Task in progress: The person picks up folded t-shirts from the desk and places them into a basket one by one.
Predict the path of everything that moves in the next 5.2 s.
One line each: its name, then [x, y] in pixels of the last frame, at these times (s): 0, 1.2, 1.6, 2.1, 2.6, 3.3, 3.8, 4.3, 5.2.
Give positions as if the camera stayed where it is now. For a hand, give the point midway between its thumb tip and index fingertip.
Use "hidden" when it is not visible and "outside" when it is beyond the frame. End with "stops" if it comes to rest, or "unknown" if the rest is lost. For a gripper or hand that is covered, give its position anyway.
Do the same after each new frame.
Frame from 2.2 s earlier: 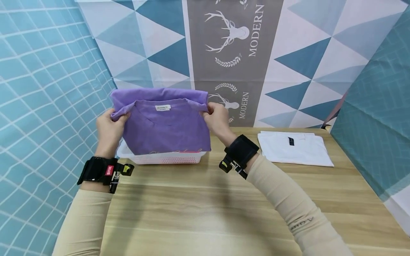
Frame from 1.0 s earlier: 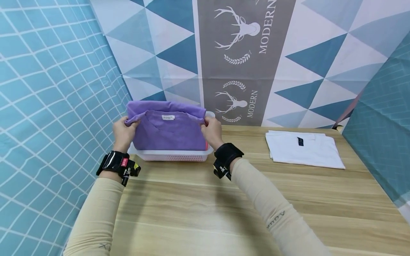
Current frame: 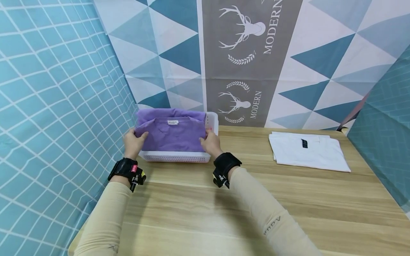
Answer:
purple folded t-shirt: [172, 132] [181, 138] [180, 138] [177, 140] [179, 140] stops
left hand: [138, 132] [145, 149] [142, 146] [135, 140] [146, 149] [154, 146] [158, 146] [175, 144] [227, 167]
right hand: [198, 135] [195, 152] [196, 148] [197, 144] [184, 152] [181, 151] [185, 152] [191, 149] [240, 158]

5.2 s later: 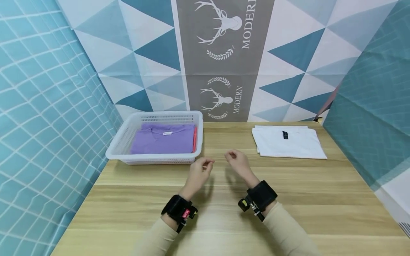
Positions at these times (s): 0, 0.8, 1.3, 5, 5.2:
white folded t-shirt: [288, 142] [288, 142] [288, 142] [285, 164] [282, 166]
left hand: [210, 164] [240, 166] [249, 155] [246, 172] [242, 173]
right hand: [223, 154] [281, 163] [316, 165] [325, 175] [320, 176]

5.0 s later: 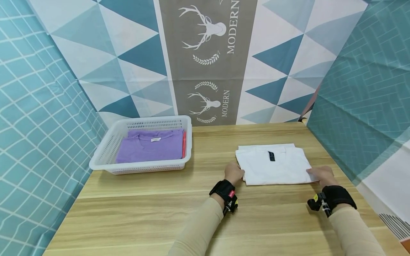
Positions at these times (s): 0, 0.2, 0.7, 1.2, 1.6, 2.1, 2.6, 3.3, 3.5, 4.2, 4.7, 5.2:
white folded t-shirt: [274, 165] [271, 167] [260, 177] [259, 178] [250, 183] [230, 196] [226, 203] [225, 203] [225, 202] [226, 201] [226, 200] [227, 196]
left hand: [237, 175] [233, 176] [221, 188] [219, 184] [209, 190] [185, 204] [179, 209] [185, 194] [188, 192] stops
right hand: [311, 173] [306, 175] [295, 188] [293, 185] [285, 189] [266, 202] [258, 205] [253, 194] [252, 193] [252, 186] [254, 186] [258, 188]

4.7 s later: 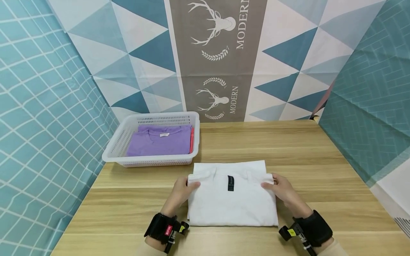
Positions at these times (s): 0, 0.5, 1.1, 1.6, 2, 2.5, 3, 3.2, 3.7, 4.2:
white folded t-shirt: [231, 196] [233, 192] [230, 188] [226, 186] [214, 181] [193, 170] [176, 161] [169, 156] [157, 143] [149, 133]
left hand: [195, 184] [193, 185] [189, 184] [181, 181] [169, 178] [148, 168] [129, 157] [122, 153] [108, 140] [101, 126]
right hand: [261, 183] [264, 185] [267, 186] [262, 182] [250, 178] [230, 166] [213, 157] [207, 153] [196, 138] [186, 126]

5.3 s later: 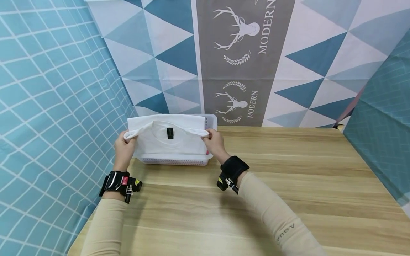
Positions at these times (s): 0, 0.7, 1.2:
white folded t-shirt: [169, 137] [171, 137] [178, 140]
left hand: [129, 133] [134, 135] [145, 135]

